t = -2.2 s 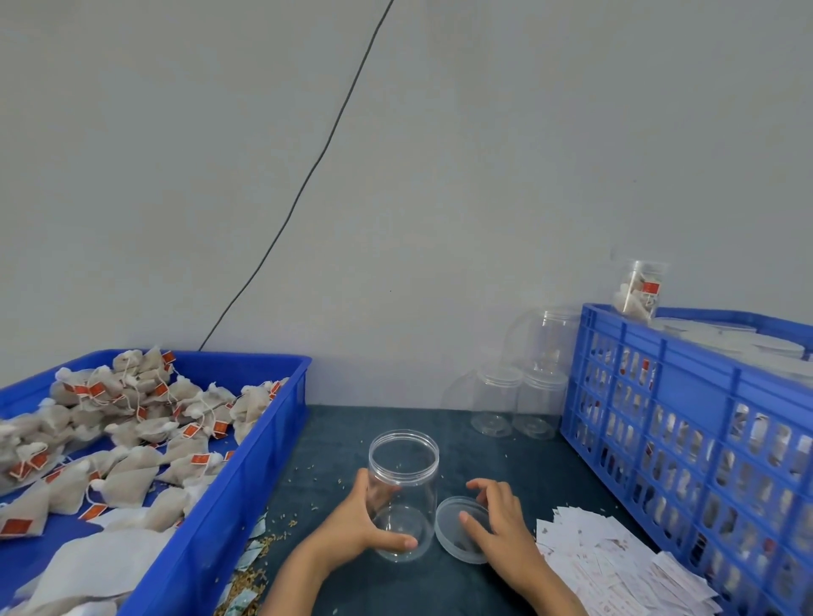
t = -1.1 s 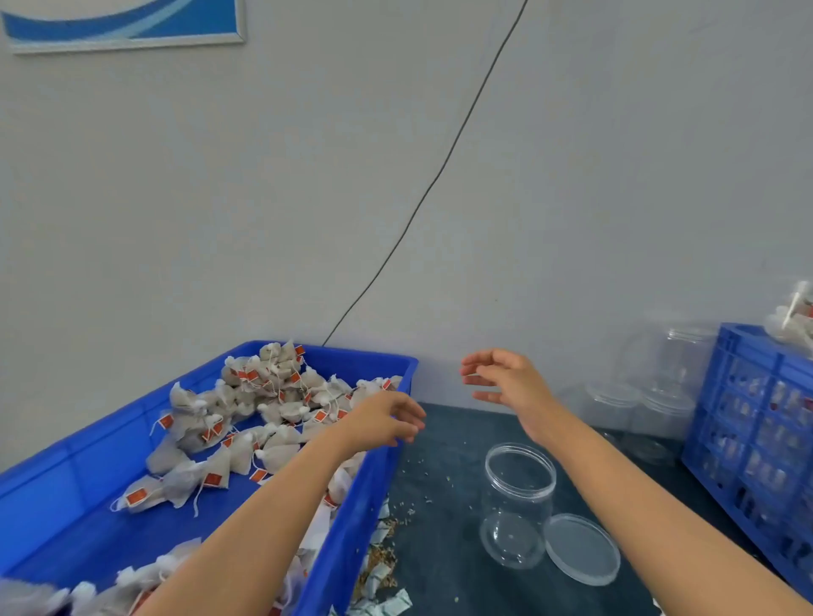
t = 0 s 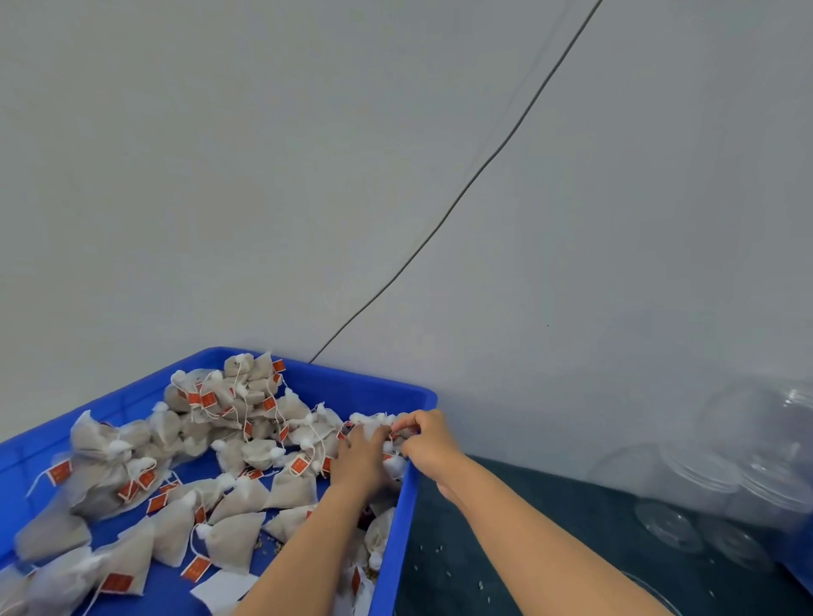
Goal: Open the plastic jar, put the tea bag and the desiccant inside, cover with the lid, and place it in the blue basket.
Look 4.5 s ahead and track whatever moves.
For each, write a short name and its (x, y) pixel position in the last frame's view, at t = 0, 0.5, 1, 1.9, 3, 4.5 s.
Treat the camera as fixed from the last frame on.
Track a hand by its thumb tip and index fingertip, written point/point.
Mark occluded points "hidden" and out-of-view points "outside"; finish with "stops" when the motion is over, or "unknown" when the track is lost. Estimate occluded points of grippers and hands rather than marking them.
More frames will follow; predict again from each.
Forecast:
bunch of tea bags: (379, 438) (351, 434) (310, 387) (406, 518) (355, 489) (309, 466)
left hand: (401, 478)/(388, 423) (355, 422)/(339, 426) (307, 356)/(332, 378) (416, 491)/(407, 496) (344, 457)/(378, 463) (333, 453)/(316, 456)
right hand: (404, 448)/(391, 431) (392, 447)/(385, 420) (395, 425)/(392, 396) (438, 513)/(426, 477) (425, 458)/(386, 453) (669, 543)/(679, 574)

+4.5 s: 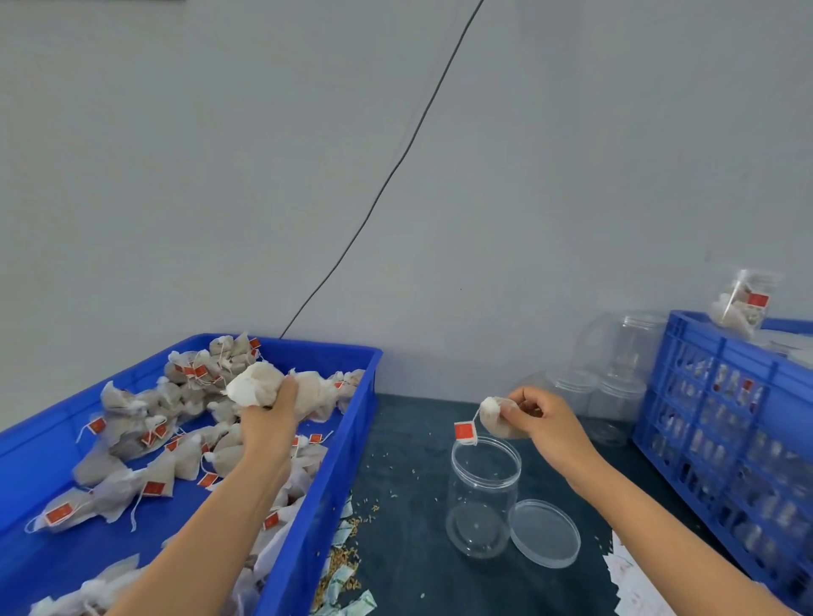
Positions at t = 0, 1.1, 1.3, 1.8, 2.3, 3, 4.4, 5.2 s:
bunch of tea bags: (280, 391) (385, 426) (377, 428) (384, 427) (380, 425) (380, 427) (381, 426) (392, 429)
white tea bag: (498, 417) (478, 528) stops
white tea bag: hidden (449, 424) (479, 419) (484, 507) (484, 507) (484, 507) (484, 507) hidden
white tea bag: hidden hidden hidden hidden (423, 438) (495, 448) (476, 500) (476, 500)
white tea bag: hidden hidden hidden hidden hidden hidden (499, 420) (489, 491)
left hand: (293, 379)/(283, 384) (399, 403)/(420, 412) (395, 403)/(401, 408) (402, 405)/(406, 407) (408, 415)/(415, 406) (409, 415)/(408, 411) (411, 414)/(420, 415) (428, 430)/(436, 422)
right hand: (498, 402)/(502, 418) (427, 437)/(441, 427) (466, 408)/(476, 412) (485, 438)/(472, 418) (400, 442)/(413, 418) (489, 432)/(486, 430) (500, 392)/(501, 404) (453, 389)/(444, 391)

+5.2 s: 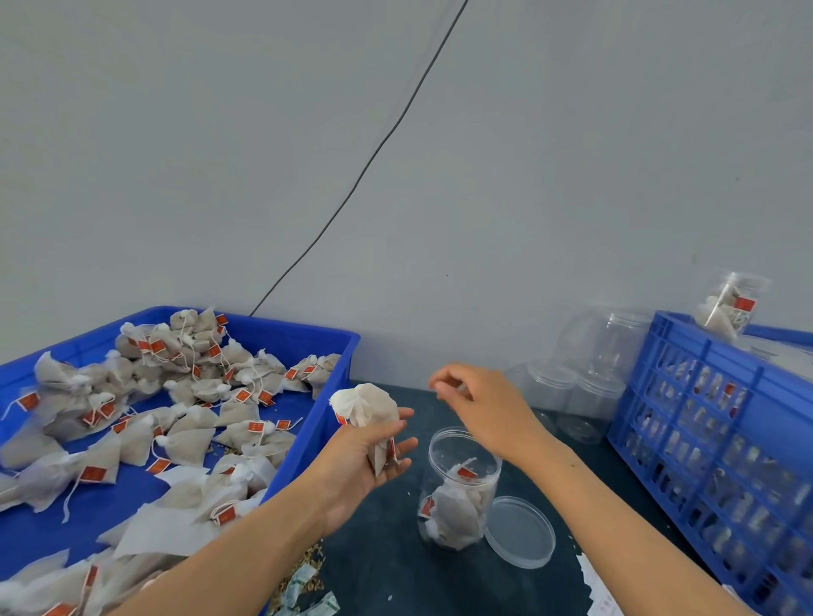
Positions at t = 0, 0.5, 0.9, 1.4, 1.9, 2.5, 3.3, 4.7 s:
bunch of tea bags: (367, 419) (388, 429) (381, 445) (378, 437) (378, 432) (376, 428) (373, 421) hidden
white tea bag: hidden (398, 423) (458, 394) (458, 456) (452, 482) (453, 487) (458, 493) hidden
left hand: (407, 422)/(416, 413) (417, 466)/(427, 437) (399, 442)/(413, 427) (384, 442)/(393, 421) (378, 432)/(392, 425) (376, 424)/(395, 420) (371, 415)/(380, 408) (389, 508)/(412, 486)
right hand: (436, 379)/(425, 381) (382, 422)/(386, 408) (458, 376)/(459, 350) (461, 447)/(453, 434) (459, 463)/(443, 475) (463, 464)/(465, 473) (451, 478)/(439, 491) (429, 538)/(483, 459)

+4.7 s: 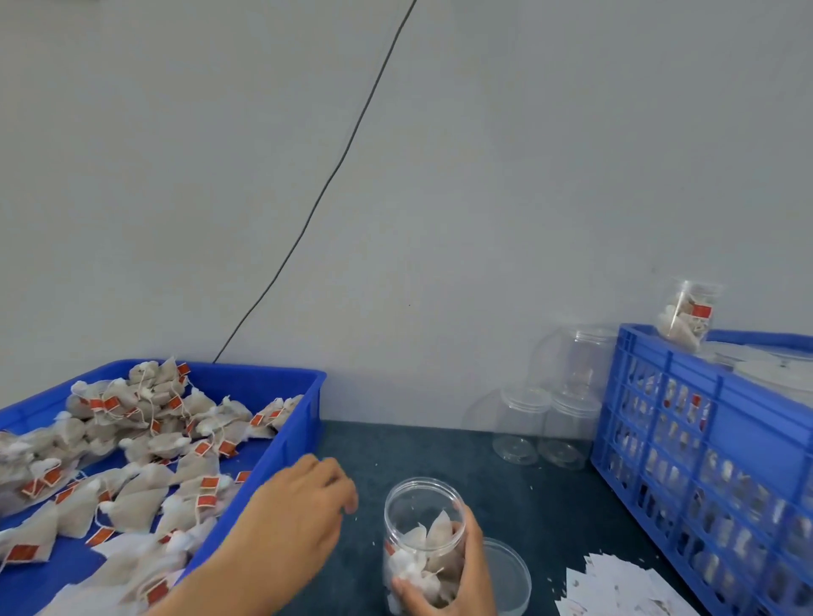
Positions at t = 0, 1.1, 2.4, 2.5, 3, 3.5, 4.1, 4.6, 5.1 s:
clear plastic jar: (424, 549) (427, 562) (428, 567) (429, 568) (427, 565) (428, 567) (429, 567) (426, 561) (421, 549)
small green desiccant packet: hidden outside (433, 529) (424, 530) (422, 535) hidden hidden (417, 545) hidden
left hand: (331, 568)/(353, 540) outside (449, 508)/(430, 509) (427, 508)/(432, 513) (422, 511)/(429, 514) (411, 480)/(430, 495) (428, 563)/(413, 552) (416, 496)/(414, 477) (456, 595)/(413, 505)
right hand: (384, 597)/(438, 501) (392, 604)/(445, 503) (392, 598)/(446, 501) (393, 600)/(447, 501) (392, 599)/(449, 502) (391, 599)/(451, 501) (393, 598)/(451, 500) (390, 603)/(450, 502) (404, 606)/(453, 498)

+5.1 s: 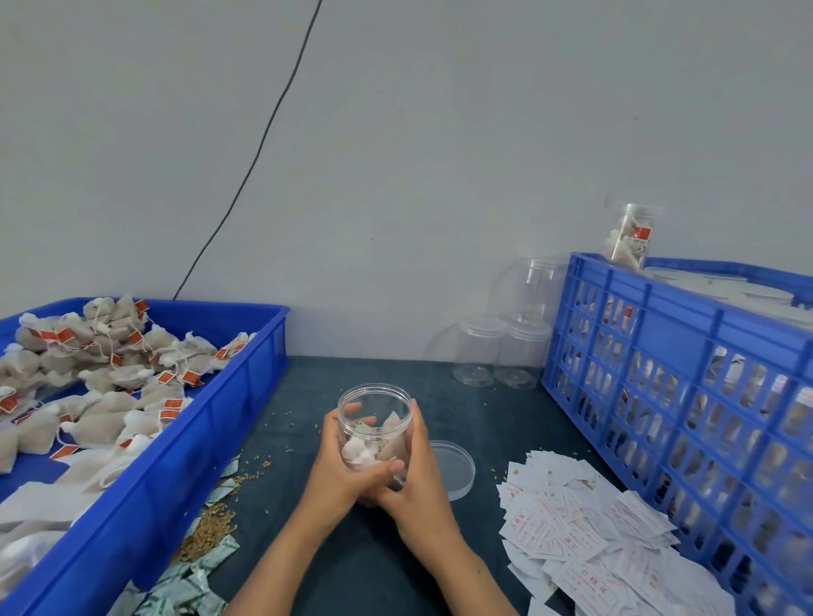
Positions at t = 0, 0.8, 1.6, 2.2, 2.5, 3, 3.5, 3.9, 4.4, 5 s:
clear plastic jar: (373, 441) (375, 443) (385, 435) (387, 437) (384, 436) (383, 435) (372, 426) (376, 429) (369, 426) (356, 401)
clear round lid: (447, 470) (447, 470) (447, 470) (447, 470) (447, 470) (447, 470) (447, 470) (444, 448) (384, 409) (398, 377)
white printed paper slip: hidden (529, 522) (479, 422) (394, 416) (390, 442) (397, 439) (383, 423) (384, 425) (382, 422) (378, 414)
left hand: (403, 473)/(368, 408) (404, 487)/(369, 419) (412, 489)/(373, 414) (418, 483)/(377, 405) (417, 485)/(377, 403) (413, 484)/(377, 406) (405, 479)/(356, 401) (403, 480)/(362, 401) (398, 472)/(355, 397) (370, 445)/(337, 391)
right hand: (357, 488)/(405, 401) (511, 532)/(531, 502) (461, 431)/(467, 417) (384, 428)/(405, 413) (389, 430)/(377, 432) (415, 406)/(383, 419) (406, 481)/(438, 399) (416, 477)/(444, 385) (364, 427)/(360, 364) (362, 382)/(379, 337)

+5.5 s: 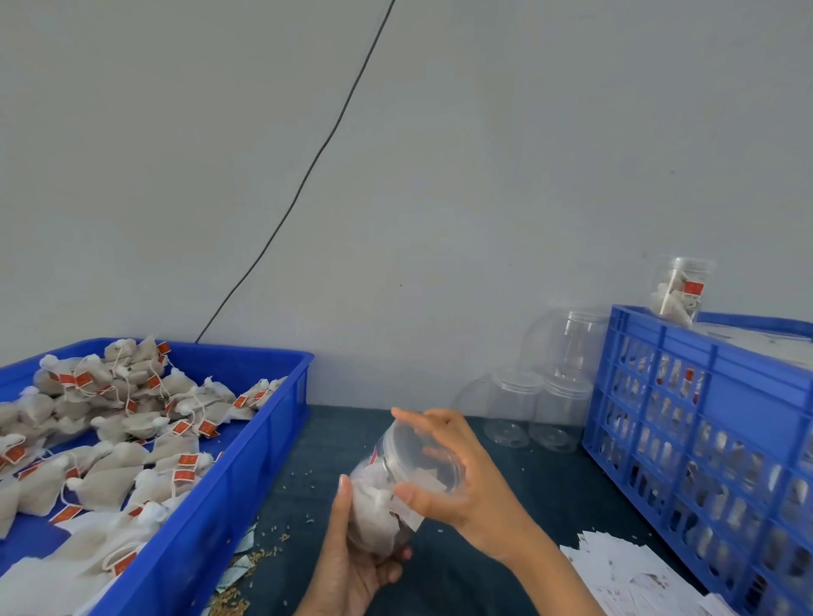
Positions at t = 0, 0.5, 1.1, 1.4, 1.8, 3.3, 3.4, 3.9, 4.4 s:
clear plastic jar: (396, 489) (388, 483) (388, 487) (380, 487) (391, 491) (385, 487) (390, 486) (381, 490) (391, 494)
left hand: (351, 479)/(413, 483) (382, 482)/(387, 476) (374, 484)/(386, 472) (375, 494)/(375, 468) (349, 483)/(409, 483) (369, 487)/(377, 464) (364, 486)/(387, 467) (375, 504)/(387, 468) (362, 476)/(404, 471)
right hand: (384, 491)/(388, 414) (393, 455)/(401, 409) (389, 460)/(398, 402) (390, 445)/(413, 402) (383, 480)/(381, 414) (395, 468)/(413, 410) (392, 460)/(409, 404) (404, 447)/(402, 421) (387, 486)/(384, 410)

